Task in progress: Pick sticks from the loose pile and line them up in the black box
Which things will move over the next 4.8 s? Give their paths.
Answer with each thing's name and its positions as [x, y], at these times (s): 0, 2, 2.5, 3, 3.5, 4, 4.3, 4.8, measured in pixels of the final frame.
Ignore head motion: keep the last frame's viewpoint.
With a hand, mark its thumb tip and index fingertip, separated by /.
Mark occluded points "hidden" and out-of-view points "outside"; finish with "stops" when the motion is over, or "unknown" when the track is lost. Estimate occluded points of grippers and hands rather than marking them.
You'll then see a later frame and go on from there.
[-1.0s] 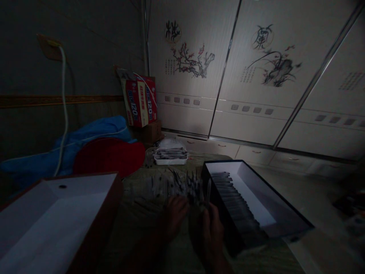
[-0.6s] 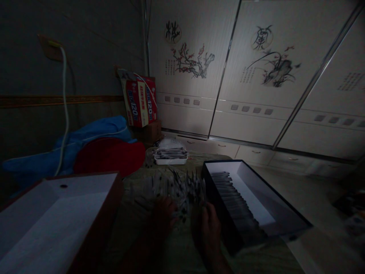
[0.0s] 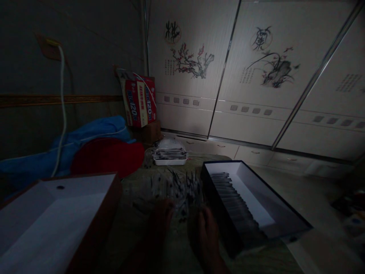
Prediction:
translucent pen-like stick: [201, 198] [173, 217] [173, 221] [181, 216] [227, 179] [221, 181] hidden hidden
left hand: [171, 208]/[174, 207] [165, 200]/[168, 205] [166, 201]/[167, 207] [159, 197]/[166, 196] [158, 199]/[163, 203] [157, 200]/[162, 202] [151, 200]/[157, 202] [152, 202]/[157, 206]
right hand: [201, 215]/[198, 208] [179, 229]/[175, 235] [178, 225]/[179, 242] [190, 213]/[185, 227] [236, 178]/[235, 180] [224, 182]/[224, 179] [228, 173]/[223, 170] [201, 213]/[197, 199]

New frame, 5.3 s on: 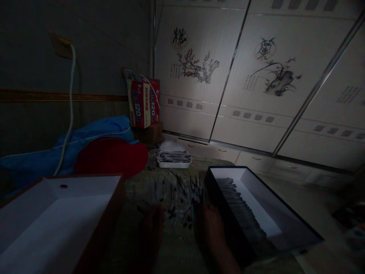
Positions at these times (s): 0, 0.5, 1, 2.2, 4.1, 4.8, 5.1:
left hand: [162, 208]/[166, 211] [171, 211]/[175, 216] [176, 215]/[179, 218] [168, 202]/[169, 205] [166, 198]/[171, 205] [169, 200]/[172, 206] [166, 197]/[170, 205]
right hand: [209, 217]/[202, 207] [205, 215]/[203, 207] [206, 218]/[205, 208] [211, 219]/[207, 218] [195, 230]/[192, 233] [196, 229]/[196, 234] [196, 230]/[195, 234]

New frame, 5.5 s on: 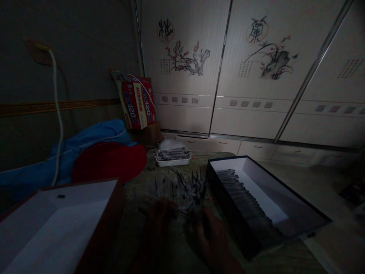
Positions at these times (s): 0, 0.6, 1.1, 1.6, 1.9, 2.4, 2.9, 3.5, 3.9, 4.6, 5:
translucent pen-like stick: [170, 206] [170, 205] [171, 206] [173, 207] [174, 208] [177, 209] [180, 211] stops
left hand: [168, 199]/[175, 206] [169, 204]/[169, 202] [166, 205]/[166, 202] [173, 207]/[172, 204] [175, 205]/[177, 205] [182, 208]/[181, 209] [182, 211]/[183, 210] stops
right hand: [199, 222]/[198, 226] [203, 212]/[198, 218] [192, 221]/[184, 215] [194, 214]/[190, 214] [193, 215]/[192, 213] [191, 216]/[191, 214] [194, 215]/[192, 222] [194, 216]/[190, 224] [192, 217]/[190, 219] [193, 218]/[188, 224] [192, 219]/[187, 224]

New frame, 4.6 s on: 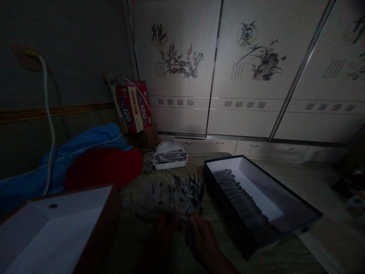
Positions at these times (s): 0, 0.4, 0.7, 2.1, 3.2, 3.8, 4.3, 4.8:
translucent pen-like stick: [178, 216] [178, 216] [179, 216] [197, 203] [177, 217] [178, 217] [177, 219] [186, 214]
left hand: [179, 214]/[181, 216] [178, 214]/[180, 216] [181, 219]/[182, 218] [176, 197]/[178, 190] [167, 203]/[168, 203] [171, 210]/[170, 204] [168, 201]/[172, 204] [164, 199]/[169, 197]
right hand: [190, 221]/[186, 228] [190, 222]/[184, 228] [187, 227]/[184, 213] [203, 212]/[199, 205] [187, 228]/[183, 231] [186, 229]/[185, 234] [184, 225]/[183, 241] [193, 212]/[193, 227]

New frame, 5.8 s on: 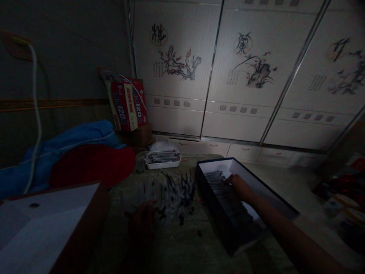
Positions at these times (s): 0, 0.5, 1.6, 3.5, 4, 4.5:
left hand: [151, 203]/[156, 200] [142, 203]/[149, 201] [151, 205]/[154, 199] [160, 206]/[161, 205] [150, 199]/[156, 201] [154, 198]/[159, 204]
right hand: [231, 184]/[226, 185] [200, 205]/[194, 204] [170, 204]/[173, 202] [191, 208]/[190, 206] [186, 216]/[184, 219] [182, 226]/[182, 233]

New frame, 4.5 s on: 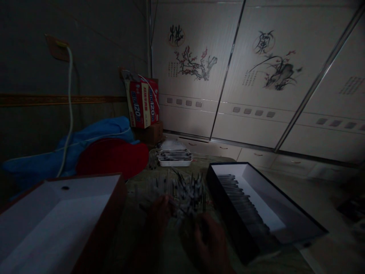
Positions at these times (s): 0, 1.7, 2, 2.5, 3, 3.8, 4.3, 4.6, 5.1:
translucent pen-like stick: [168, 201] hidden [185, 210] stops
right hand: [197, 225]/[196, 232] [200, 219]/[197, 217] [197, 220]/[198, 220] [200, 219]/[197, 226] [196, 228]/[194, 219] [199, 226]/[194, 220] [197, 222]/[194, 221] [199, 221]/[193, 225] [199, 223]/[191, 224]

